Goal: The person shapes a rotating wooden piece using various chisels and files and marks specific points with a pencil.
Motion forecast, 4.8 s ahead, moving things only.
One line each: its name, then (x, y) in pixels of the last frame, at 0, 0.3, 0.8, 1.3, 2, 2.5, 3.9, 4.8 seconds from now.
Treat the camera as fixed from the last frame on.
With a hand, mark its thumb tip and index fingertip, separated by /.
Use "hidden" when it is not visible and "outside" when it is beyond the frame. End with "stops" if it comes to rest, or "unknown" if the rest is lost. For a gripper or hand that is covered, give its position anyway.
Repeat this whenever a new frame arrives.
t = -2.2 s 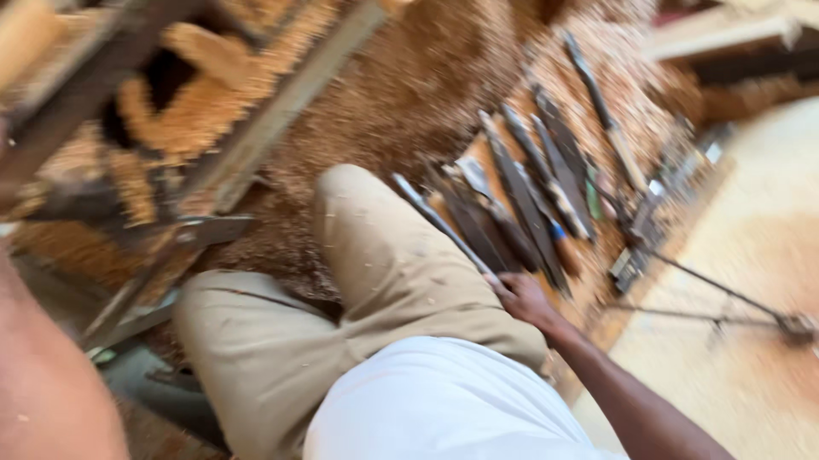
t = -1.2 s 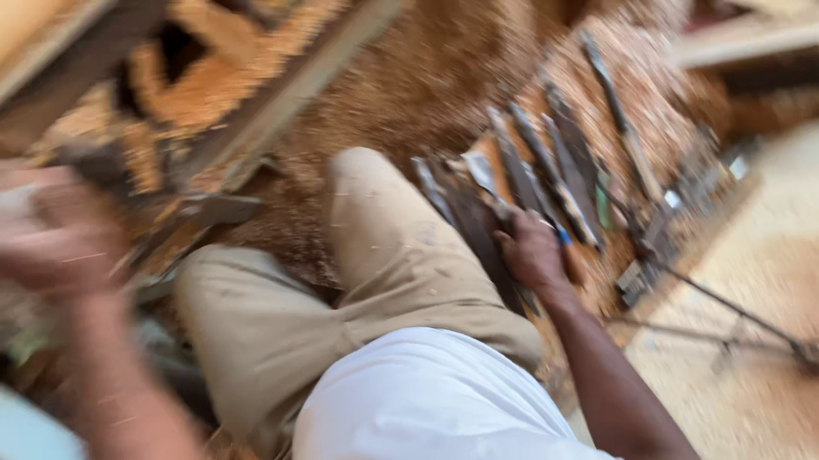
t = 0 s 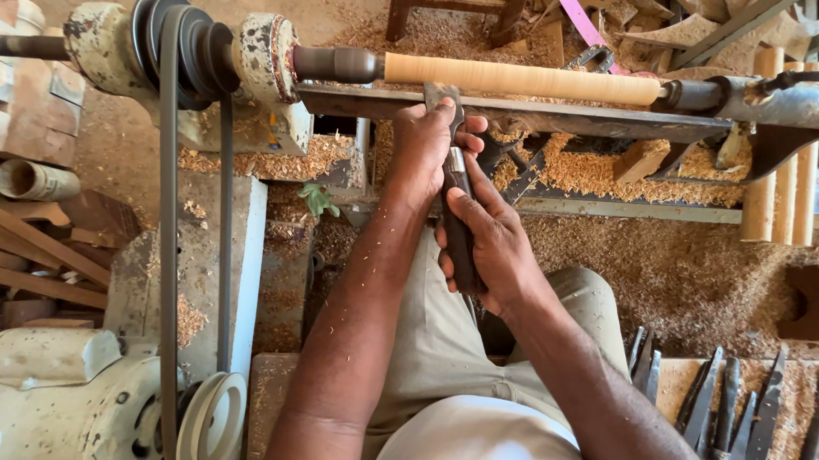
wide flat chisel with dark wooden handle: (456, 179) (456, 179) (443, 175) (431, 174) (427, 172) (449, 178) (512, 183) (552, 183)
left hand: (447, 100)/(462, 110) (447, 99)/(461, 107) (439, 94)/(454, 102) (429, 94)/(443, 105) (426, 94)/(437, 103) (442, 99)/(456, 109) (493, 107)/(504, 117) (527, 111)/(535, 116)
right hand: (456, 195)/(468, 150) (454, 192)/(465, 150) (442, 187)/(457, 145) (430, 189)/(446, 148) (422, 185)/(440, 142) (450, 189)/(464, 149) (520, 196)/(523, 155) (562, 194)/(563, 154)

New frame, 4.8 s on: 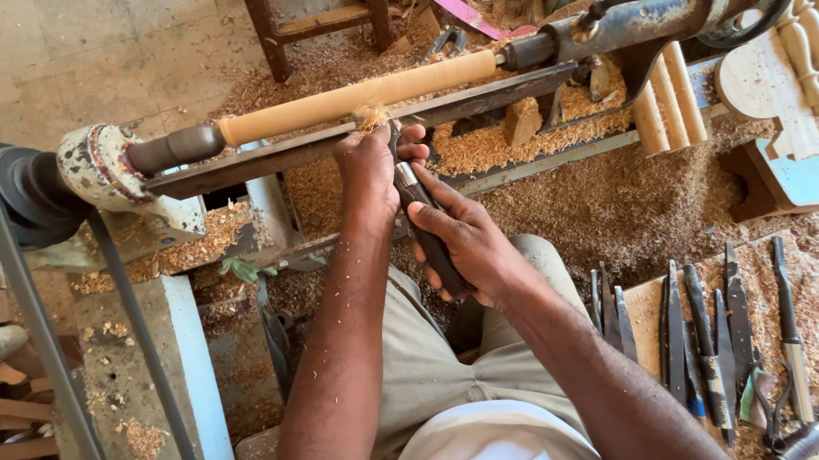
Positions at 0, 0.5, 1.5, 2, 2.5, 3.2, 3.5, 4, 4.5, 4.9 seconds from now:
wide flat chisel with dark wooden handle: (413, 194) (437, 186) (488, 172) (514, 164) (533, 162) (661, 244) (652, 348) (643, 377) (659, 335) (659, 335)
left hand: (384, 123)/(397, 124) (408, 118)/(420, 119) (458, 102)/(465, 104) (478, 93)/(486, 98) (496, 96)/(504, 98) (481, 42)/(453, 61) (382, 70)/(375, 86) (346, 84)/(327, 101) (464, 35)/(426, 57) (455, 61)/(413, 77)
right hand: (415, 208)/(416, 162) (444, 198)/(442, 153) (505, 179)/(494, 141) (532, 171)/(518, 135) (554, 165)/(538, 129) (689, 268)/(628, 256) (634, 334)/(605, 336) (633, 396)/(654, 411) (578, 184)/(575, 177) (530, 94)/(535, 91)

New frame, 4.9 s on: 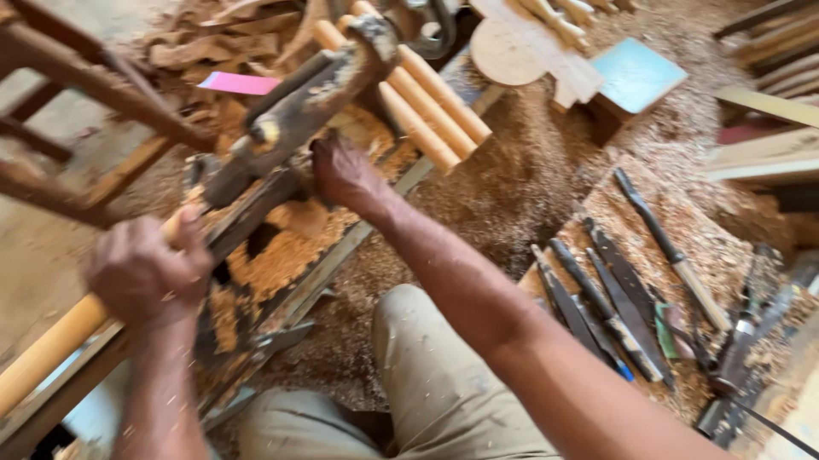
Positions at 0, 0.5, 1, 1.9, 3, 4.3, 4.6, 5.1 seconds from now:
flat wooden template with curved cutouts: (527, 46) (527, 46) (517, 5) (202, 343) (106, 356) stops
pencil with yellow end: hidden (553, 103) (559, 62) (283, 382) (243, 334) (217, 234) (215, 236) (204, 241)
left hand: (184, 220)/(162, 247) (179, 219)/(168, 246) (183, 212)/(161, 244) (170, 375)/(211, 330) (94, 359)/(77, 347) (95, 356)/(78, 346) (92, 358)/(78, 346) (96, 356)/(87, 345)
right hand: (320, 169)/(325, 162) (529, 113)/(540, 97) (536, 43)/(536, 53) (271, 379)/(239, 380) (215, 327)/(191, 314) (199, 242)/(189, 224) (196, 246)/(185, 228) (183, 251)/(169, 238)

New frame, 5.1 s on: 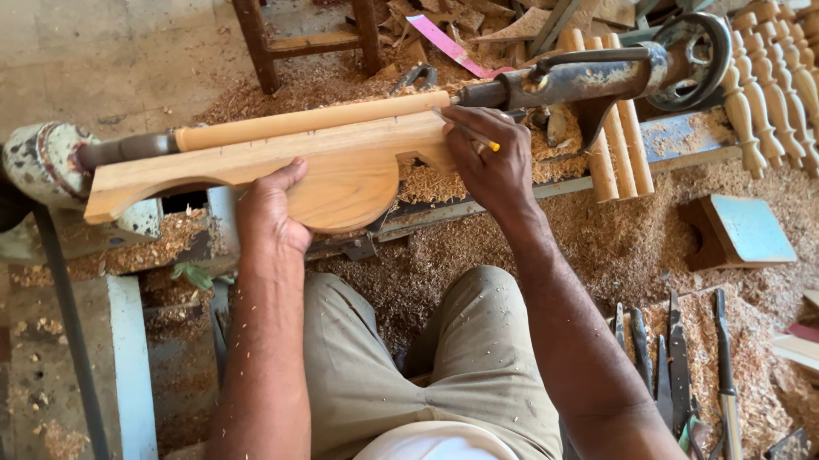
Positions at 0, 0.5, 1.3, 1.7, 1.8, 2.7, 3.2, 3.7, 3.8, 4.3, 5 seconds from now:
flat wooden template with curved cutouts: (294, 166) (294, 164) (292, 159) (292, 156) (293, 155) (293, 155) (296, 150) (288, 149) (289, 148) stops
pencil with yellow end: (467, 130) (428, 134) (353, 131) (342, 131) (343, 131) (336, 129) (324, 114) (293, 130) (291, 131) (286, 132) (274, 134)
left hand: (300, 160)/(282, 147) (304, 160)/(291, 150) (305, 157)/(291, 144) (305, 155)/(300, 150) (304, 153)/(299, 149) (305, 153)/(304, 149) (308, 150)/(304, 145) (299, 148)/(297, 138) (301, 148)/(299, 137) (304, 145)/(300, 135) (308, 150)/(305, 133)
right hand: (449, 127)/(441, 111) (413, 134)/(409, 117) (340, 136)/(333, 120) (328, 135)/(319, 122) (327, 134)/(319, 122) (318, 134)/(313, 120) (304, 127)/(294, 113) (274, 140)/(271, 126) (271, 141)/(269, 126) (267, 142)/(264, 127) (257, 146)/(250, 130)

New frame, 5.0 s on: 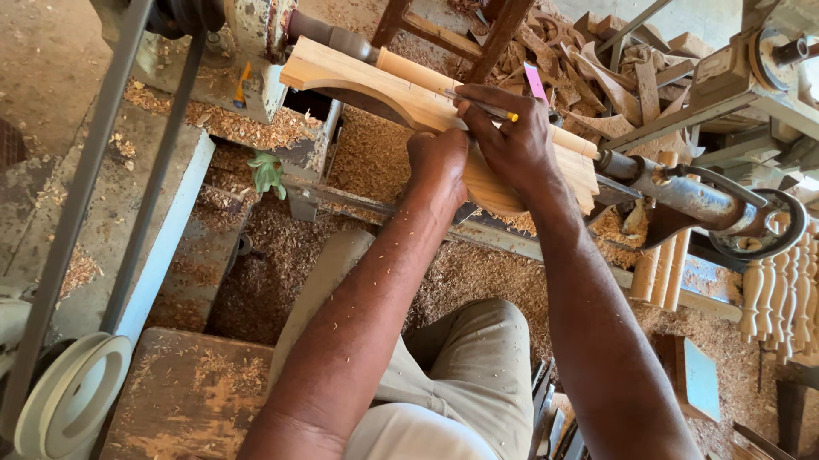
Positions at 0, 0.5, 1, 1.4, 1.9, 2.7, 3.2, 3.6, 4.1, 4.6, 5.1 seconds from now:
flat wooden template with curved cutouts: (443, 118) (442, 116) (443, 118) (440, 116) (447, 122) (549, 209) (762, 370) (708, 291) stops
pencil with yellow end: (484, 106) (482, 103) (474, 94) (455, 86) (516, 94) (654, 361) (638, 299) (628, 260) (618, 221) hidden hidden
left hand: (469, 133)/(466, 118) (468, 132)/(463, 116) (467, 133)/(462, 115) (467, 133)/(465, 118) (472, 135)/(463, 126) (572, 227)/(565, 206) (621, 331)/(600, 304) (481, 307)/(462, 294) (491, 300)/(479, 284) (418, 307)/(412, 296) (460, 325)/(454, 310)
right hand: (465, 106)/(462, 90) (462, 102)/(460, 86) (452, 96)/(451, 78) (433, 90)/(432, 73) (492, 74)/(478, 68) (669, 349)/(636, 324) (745, 426)/(735, 416) (712, 362)/(711, 357) (608, 234)/(614, 222) (646, 313)/(635, 322) (528, 445)/(536, 438)

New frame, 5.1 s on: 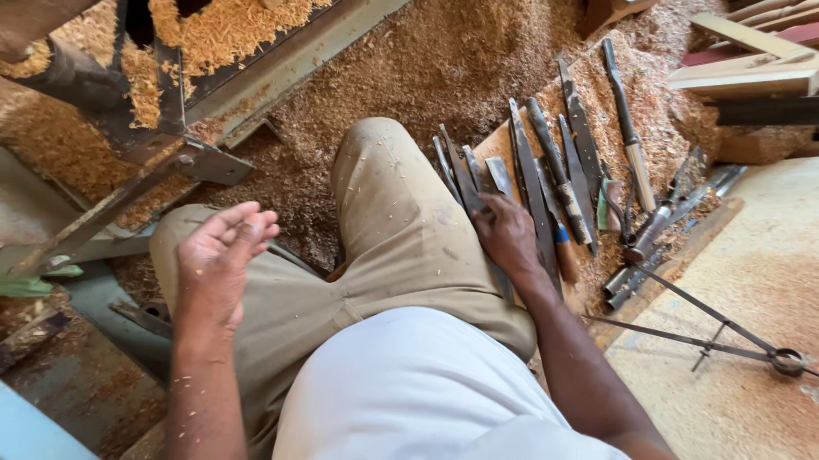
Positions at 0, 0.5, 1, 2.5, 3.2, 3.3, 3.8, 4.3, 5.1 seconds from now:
long dark flat file with pointed tang: (473, 204) (489, 223) (480, 177) (338, 117) (330, 109) (330, 109) (335, 108) (344, 125) (129, 273)
left hand: (260, 222)/(260, 208) (334, 244)/(326, 226) (499, 125)/(491, 124) outside outside outside outside outside outside
right hand: (476, 213)/(482, 199) (457, 157)/(465, 161) (497, 115)/(498, 68) (338, 125)/(333, 72) (327, 123)/(323, 64) (328, 120)/(323, 65) (326, 116)/(323, 59) (316, 144)/(313, 77) outside

